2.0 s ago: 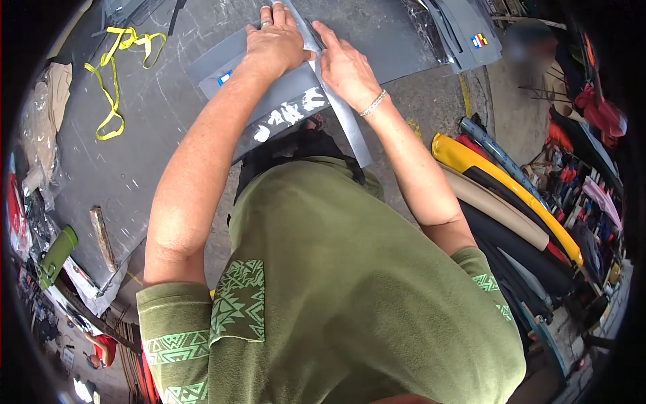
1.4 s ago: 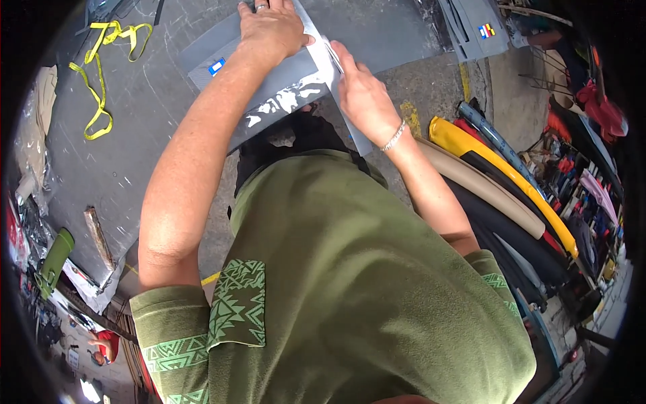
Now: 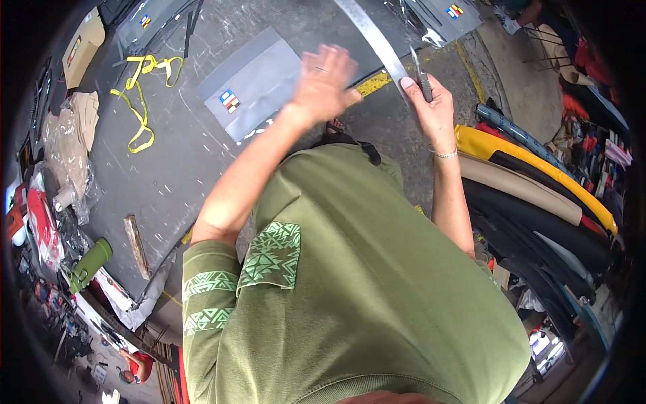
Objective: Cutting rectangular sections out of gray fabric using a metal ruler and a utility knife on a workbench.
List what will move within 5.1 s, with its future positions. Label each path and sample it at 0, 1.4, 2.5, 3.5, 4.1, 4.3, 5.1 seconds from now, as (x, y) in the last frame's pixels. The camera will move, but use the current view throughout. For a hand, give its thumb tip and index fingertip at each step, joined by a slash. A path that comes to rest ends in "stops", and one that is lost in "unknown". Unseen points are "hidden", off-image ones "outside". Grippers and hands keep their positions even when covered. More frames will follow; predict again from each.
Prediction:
long metal ruler: (378, 42) (345, 40) (347, 52) (337, 50) (309, 70) (309, 72) (316, 74)
utility knife: (424, 83) (387, 67) (380, 74) (376, 84) (361, 107) (358, 105) (363, 101)
gray fabric panel with flag logo: (254, 85) (250, 81) (250, 81) (266, 80) (282, 79) stops
left hand: (357, 96)/(351, 70) (214, 122)/(189, 120) (215, 118)/(187, 114) (268, 88)/(236, 73) (282, 66)/(255, 47) (287, 52)/(263, 31) (295, 56)/(273, 32)
right hand: (404, 80)/(410, 88) (372, 64)/(387, 70) (370, 73)/(383, 72) (368, 83)/(374, 91) (351, 105)/(364, 112) (350, 104)/(359, 107) (348, 103)/(355, 102)

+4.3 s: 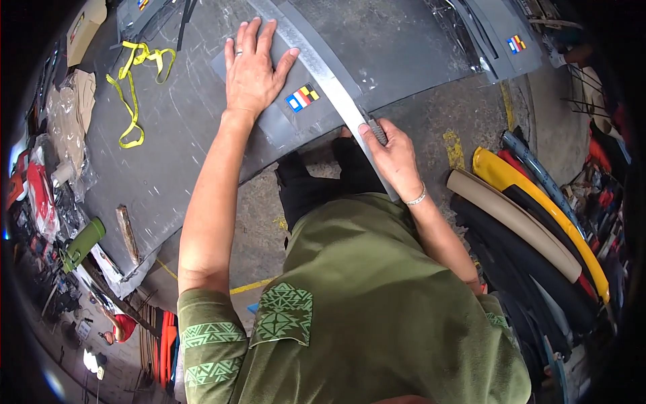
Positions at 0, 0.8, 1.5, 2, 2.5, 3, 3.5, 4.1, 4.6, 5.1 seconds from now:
long metal ruler: (325, 79) (332, 83) (333, 88) (334, 88) (335, 90) (335, 90) (336, 89) (334, 91) (335, 89) (329, 81)
utility knife: (376, 129) (382, 125) (375, 116) (379, 113) stops
left hand: (300, 52)/(275, 21) (310, 58)/(287, 24) (312, 59)/(283, 23) (316, 66)/(283, 21) unknown
right hand: (366, 128)/(376, 130) (364, 125)/(372, 123) (359, 117)/(361, 120) (359, 116)/(364, 123) (360, 112)/(366, 122) (360, 111)/(367, 123) (359, 111)/(370, 127) (360, 112)/(366, 125) (364, 112)/(373, 129) (364, 114)/(376, 132)

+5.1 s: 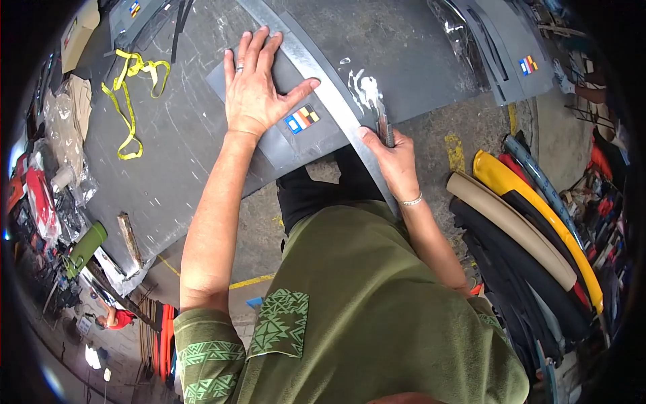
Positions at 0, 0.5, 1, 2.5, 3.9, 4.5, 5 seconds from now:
utility knife: (385, 129) (384, 129) hidden (381, 124) (375, 114) stops

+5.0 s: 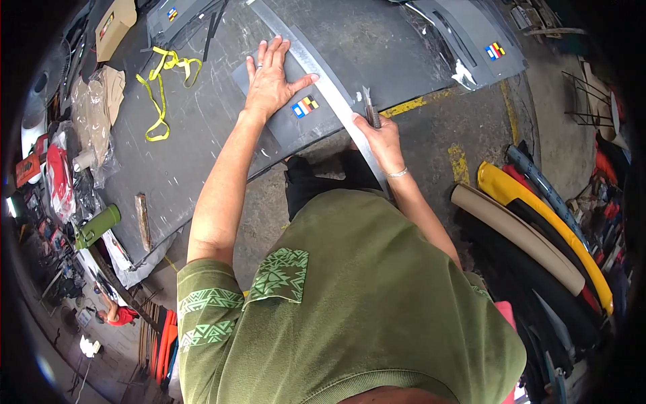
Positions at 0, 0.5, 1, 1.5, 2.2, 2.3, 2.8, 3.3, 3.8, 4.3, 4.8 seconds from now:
long metal ruler: (328, 90) (328, 86) (321, 86) (323, 87) (342, 94) (334, 89) (334, 95) (334, 98) stops
utility knife: (371, 113) (371, 110) (372, 121) outside outside outside (366, 43) (379, 61) (370, 67) (318, 53) (319, 53)
right hand: (357, 117)/(358, 125) (356, 116)/(359, 123) (361, 122)/(368, 125) outside (310, 8)/outside outside (351, 54)/(357, 47) (368, 74)/(373, 65) (370, 81)/(373, 50) (328, 71)/(321, 40) (332, 67)/(319, 40)

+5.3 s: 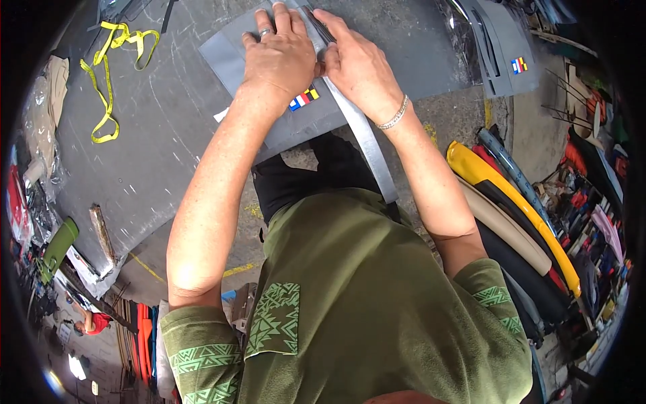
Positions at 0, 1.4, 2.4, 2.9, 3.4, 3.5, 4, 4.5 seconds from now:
utility knife: (321, 27) (355, 82) (432, 105) (386, 50) (338, 56) stops
right hand: (337, 48)/(325, 11) (367, 107)/(361, 67) (433, 122)/(436, 96) outside outside outside outside outside

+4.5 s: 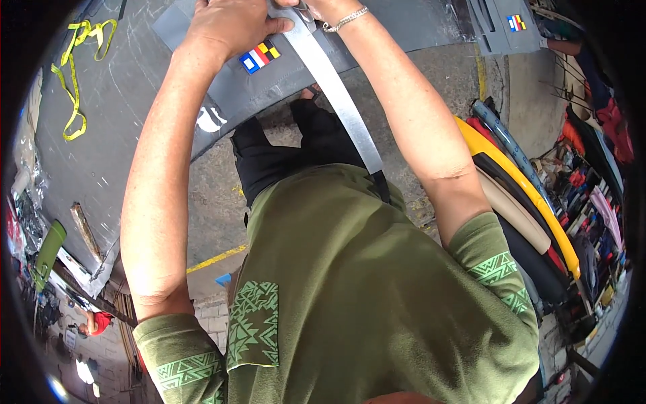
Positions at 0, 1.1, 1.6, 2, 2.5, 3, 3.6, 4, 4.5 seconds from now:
long metal ruler: hidden (314, 41) (302, 35) (291, 30) outside (358, 1) outside outside (297, 16)
utility knife: (305, 13) hidden hidden (391, 80) (376, 81) (417, 83) (441, 101) (420, 101) (365, 92)
gray fabric panel with flag logo: hidden (237, 29) (235, 40) (233, 51) (213, 66) (240, 62) (257, 80) outside outside
right hand: outside outside (475, 51)/(476, 49) (378, 98)/(381, 100) (373, 91)/(386, 91) (412, 82)/(415, 78) (434, 91)/(441, 105) (407, 96)/(407, 108) (350, 91)/(357, 94)

